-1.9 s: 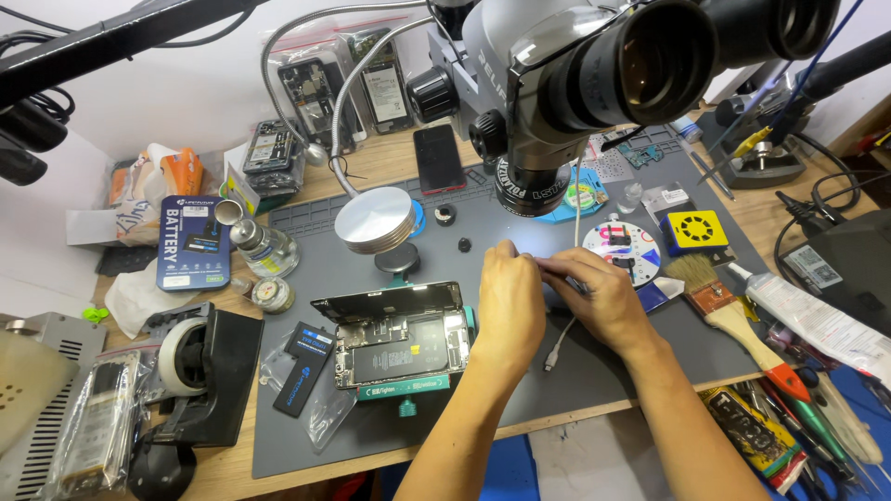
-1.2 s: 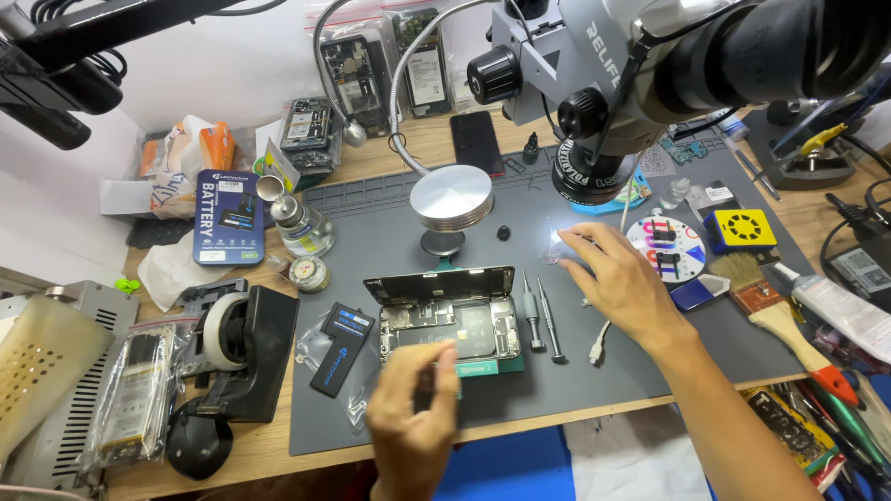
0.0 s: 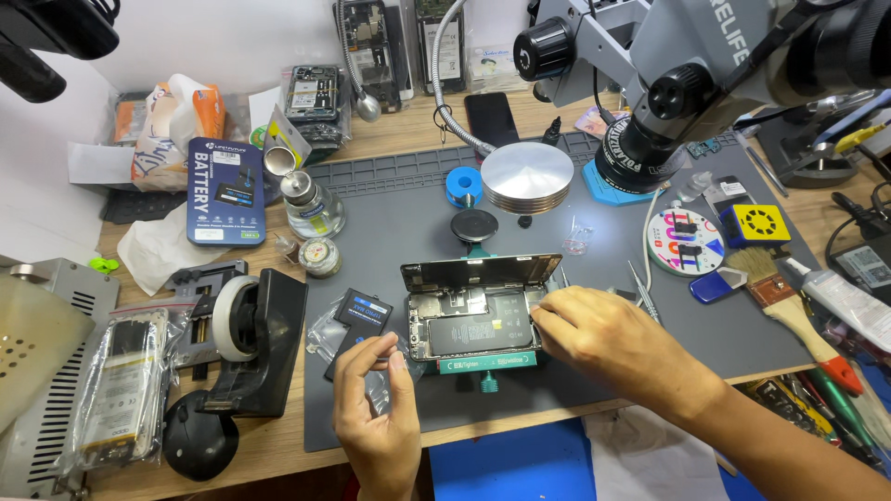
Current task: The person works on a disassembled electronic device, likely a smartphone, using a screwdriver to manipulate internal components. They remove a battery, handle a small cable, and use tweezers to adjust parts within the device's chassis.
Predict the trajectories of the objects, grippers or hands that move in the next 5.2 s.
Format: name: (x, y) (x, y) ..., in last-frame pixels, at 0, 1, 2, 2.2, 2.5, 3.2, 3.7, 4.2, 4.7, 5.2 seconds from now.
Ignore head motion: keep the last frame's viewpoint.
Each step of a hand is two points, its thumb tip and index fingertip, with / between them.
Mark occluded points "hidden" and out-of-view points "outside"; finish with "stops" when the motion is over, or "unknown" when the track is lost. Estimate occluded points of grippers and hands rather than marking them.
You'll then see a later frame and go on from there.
left hand: (392, 358)/(390, 342) (412, 360)/(412, 343) (401, 387)/(401, 370) (474, 402)/(483, 401) (536, 420)/(559, 411) (536, 403)/(553, 396) (469, 419)/(478, 404) (399, 364)/(406, 354) (403, 368)/(409, 357) (505, 343)/(509, 326)
right hand: (545, 326)/(547, 325) (554, 299)/(541, 298) (620, 250)/(630, 248) (634, 223)/(616, 219) (596, 245)/(594, 231) (592, 249)/(596, 256) (595, 285)/(589, 279) (589, 280)/(570, 291) (560, 293)/(549, 312) (609, 308)/(589, 312)

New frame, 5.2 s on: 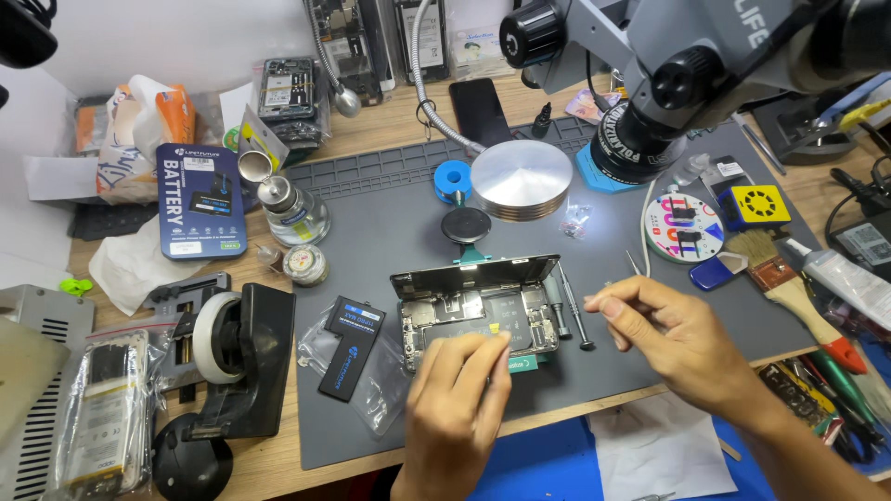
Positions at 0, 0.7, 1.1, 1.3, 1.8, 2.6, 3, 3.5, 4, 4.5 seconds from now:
left hand: (501, 355)/(505, 336) (533, 322)/(531, 326) (541, 324)/(536, 332) (543, 322)/(536, 332) (532, 324)/(526, 313) (528, 327)/(524, 314) (528, 327)/(523, 313) (543, 323)/(529, 320) (540, 325)/(538, 325) (524, 322)/(525, 319)
right hand: (607, 307)/(587, 311) (635, 358)/(624, 352) (631, 364)/(625, 359) (635, 367)/(629, 362) (640, 370)/(635, 366) stops

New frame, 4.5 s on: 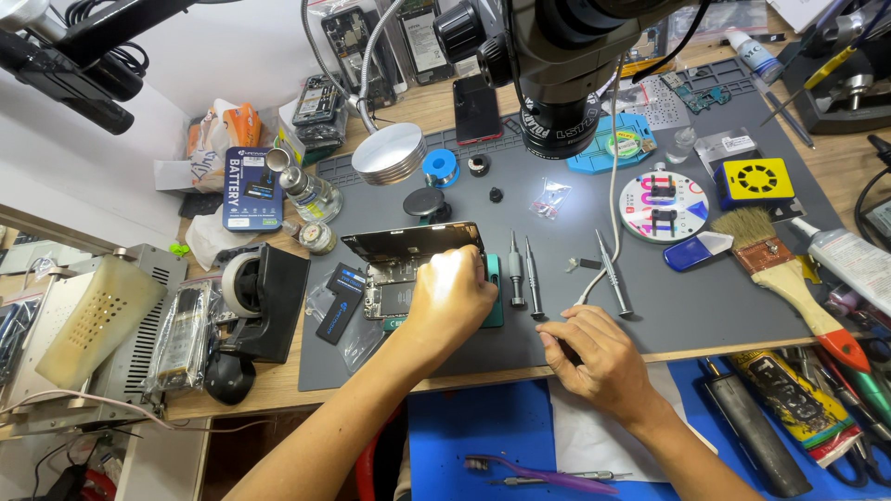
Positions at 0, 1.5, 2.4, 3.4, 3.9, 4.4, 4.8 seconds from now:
opened smartphone: (401, 287) (401, 287) (401, 287) (383, 287) (384, 277) (393, 258) (377, 256)
green phone holder clamp: (397, 326) (397, 326) (397, 326) (424, 327) (445, 299) (450, 260) (435, 236)
left hand: (471, 287)/(473, 285) (445, 302)/(466, 283) (316, 268)/(338, 245) (308, 286)/(361, 259) (339, 324)/(357, 280) (401, 335)/(363, 282) (396, 339)/(364, 292)
right hand: (546, 335)/(544, 332) (540, 333)/(538, 332) (487, 336)/(505, 291) (445, 299)/(469, 247) (446, 219)/(432, 217) (418, 180)/(407, 202) (415, 291)/(414, 281)

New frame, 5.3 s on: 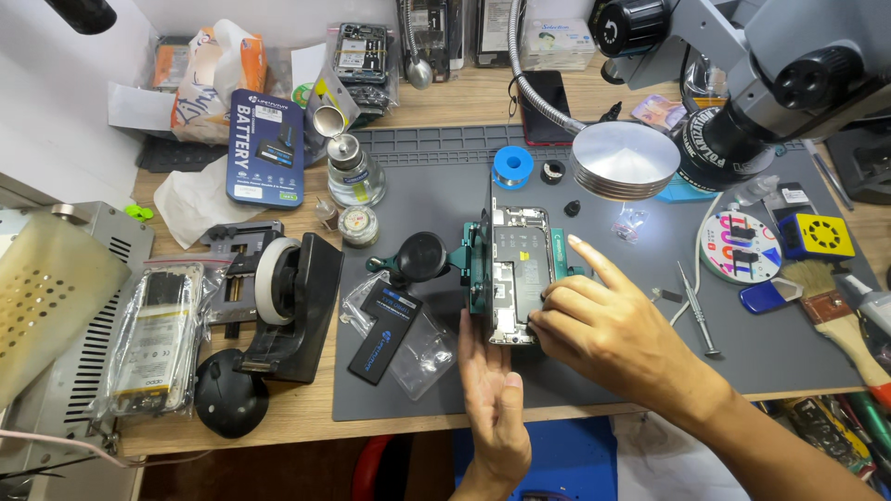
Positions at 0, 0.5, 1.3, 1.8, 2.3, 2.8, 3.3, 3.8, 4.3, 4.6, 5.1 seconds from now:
opened smartphone: (518, 273) (522, 275) (538, 252) (537, 239) (535, 242) (536, 245) (536, 252) (537, 254) (531, 271) stops
green phone holder clamp: (560, 256) (560, 264) (572, 249) (572, 237) (573, 240) (574, 242) (573, 246) (573, 252) (570, 266) stops
black L-shaped battery: (383, 333) (383, 333) (383, 333) (383, 333) (383, 333) (383, 333) (383, 333) (383, 333) (383, 333) (383, 333) (394, 316)
left hand: (512, 377)/(466, 309) (512, 375)/(466, 311) (512, 339)/(476, 264) (505, 322)/(474, 252) (503, 324)/(474, 255) (505, 328)/(478, 258) (459, 314)/(453, 281) (408, 269)/(407, 242) (399, 271)/(398, 237) (396, 276)/(385, 238) (389, 317)/(376, 289)
right hand: (534, 321)/(545, 322) (578, 340)/(539, 330) (566, 298)/(576, 243) (571, 277)/(574, 227) (571, 282)/(574, 231) (571, 286)/(575, 235) (577, 284)/(581, 236) (577, 290)/(583, 244) (574, 315)/(583, 269) (572, 313)/(582, 266) (586, 311)/(597, 273)

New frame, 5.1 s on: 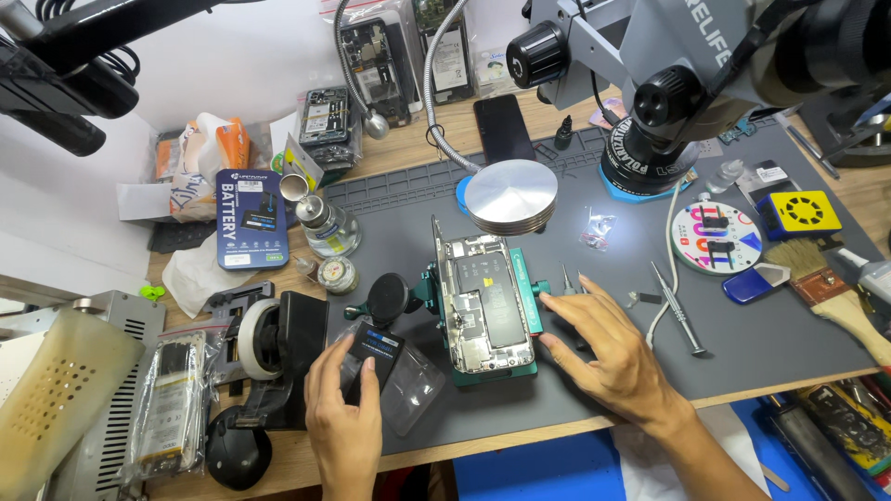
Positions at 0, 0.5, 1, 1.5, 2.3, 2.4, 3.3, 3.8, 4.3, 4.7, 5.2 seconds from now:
opened smartphone: (486, 305) (486, 305) (486, 305) (486, 305) (486, 305) (486, 305) (485, 305) (484, 307) (489, 303) (490, 316) (490, 324)
green phone holder clamp: (528, 292) (528, 292) (528, 292) (528, 292) (528, 292) (528, 292) (525, 294) (526, 303) (532, 325) (523, 352) (508, 368)
black L-shaped battery: (372, 362) (360, 371) (356, 385) (338, 395) (348, 381) stops
left hand: (367, 364)/(351, 339) (379, 388)/(346, 361) (379, 403)/(345, 376) (317, 415)/(346, 394) (369, 395)/(350, 393) (368, 393)/(351, 389) (456, 393)/(422, 339) (411, 378)/(370, 327) (377, 322)/(444, 276) (374, 266)/(464, 265) (378, 252)/(465, 264)
right hand: (545, 335)/(546, 297) (542, 342)/(544, 308) (541, 340)/(545, 308) (542, 339)/(544, 308) (548, 332)/(546, 305) (563, 320)/(556, 295) (530, 277)/(519, 248) (513, 244)/(490, 230) (558, 278)/(542, 248) (560, 346)/(571, 288) (545, 397)/(574, 316)

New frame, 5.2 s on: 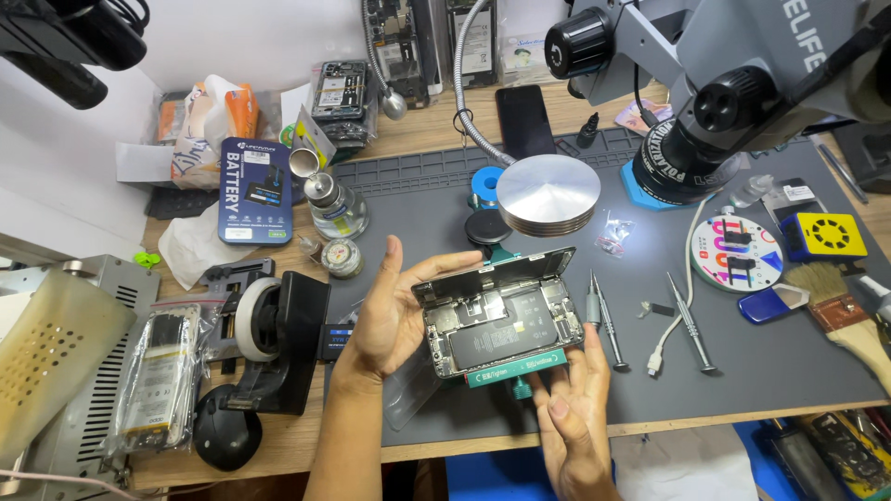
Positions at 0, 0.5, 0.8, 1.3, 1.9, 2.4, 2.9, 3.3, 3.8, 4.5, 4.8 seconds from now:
slim silver screwdriver with black cap: (608, 326) (608, 326) (610, 317) (610, 315) (609, 314) (611, 318) (614, 319) (624, 322) (643, 308) (654, 285) (619, 298)
left hand: (392, 238)/(481, 258) (408, 311)/(426, 274) (416, 338)/(404, 308) (446, 330)/(461, 299) (450, 330)/(479, 296) (464, 328)/(484, 301) (408, 340)/(414, 323) (435, 357)/(445, 344) (446, 356)/(454, 331) (444, 345)/(452, 331) (445, 344)/(454, 331)
right hand: (554, 403)/(587, 322) (645, 350)/(639, 322) (617, 357)/(618, 328) (618, 358)/(616, 330) (618, 358)/(618, 332) (615, 359)/(618, 330) (617, 361)/(613, 338) (639, 345)/(638, 320) (657, 322)/(661, 310) (662, 292)/(663, 282) (619, 306)/(624, 300)

